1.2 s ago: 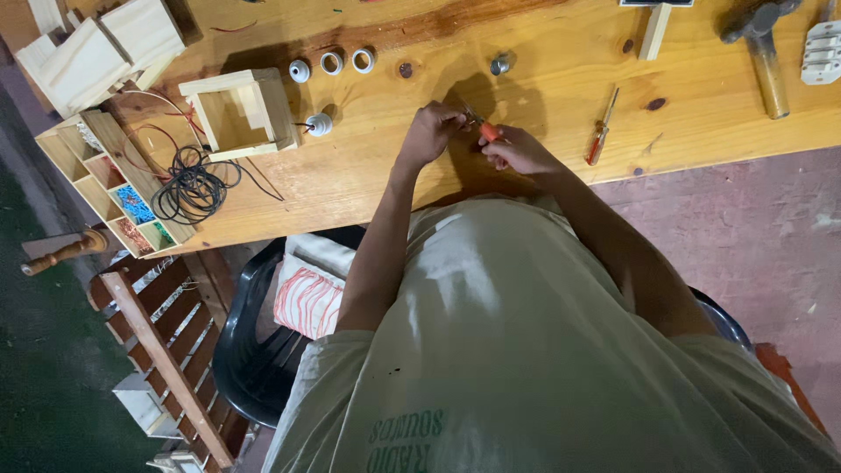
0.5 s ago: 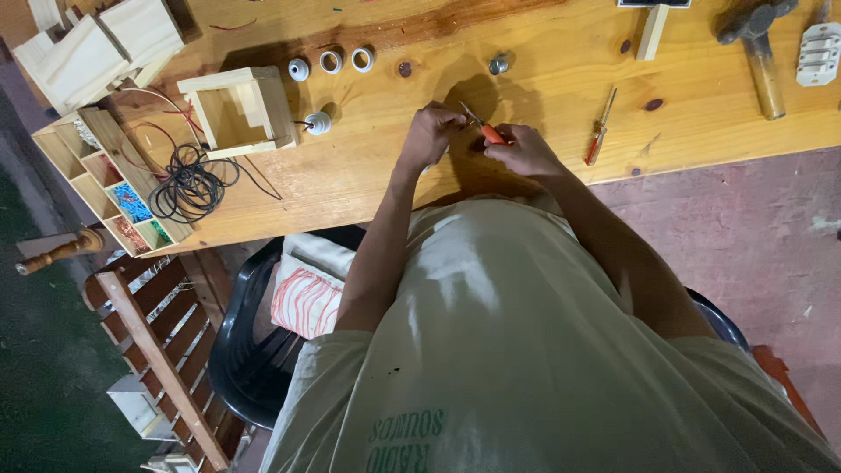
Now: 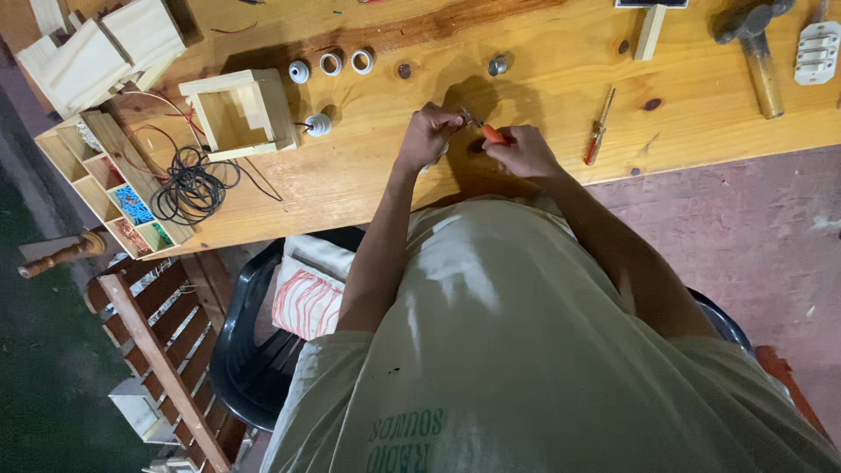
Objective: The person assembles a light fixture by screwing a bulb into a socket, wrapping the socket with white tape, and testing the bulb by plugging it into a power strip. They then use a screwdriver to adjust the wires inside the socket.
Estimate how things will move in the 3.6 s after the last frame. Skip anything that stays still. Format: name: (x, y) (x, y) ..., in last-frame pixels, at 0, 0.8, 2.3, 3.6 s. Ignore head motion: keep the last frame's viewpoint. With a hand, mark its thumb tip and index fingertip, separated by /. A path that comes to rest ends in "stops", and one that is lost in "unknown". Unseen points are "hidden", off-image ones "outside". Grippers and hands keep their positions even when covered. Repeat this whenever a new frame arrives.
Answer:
orange-handled wire cutters: (489, 131) (484, 132) (532, 108) (554, 107)
white lamp socket with short wires: (434, 160) (434, 162) (453, 149) (508, 204)
left hand: (461, 122)/(463, 133) (468, 123)/(469, 130) (467, 119)/(481, 113) (486, 193)/(502, 189)
right hand: (487, 155)/(487, 145) (486, 151)/(493, 142) (513, 122)/(524, 115) (525, 193)/(513, 186)

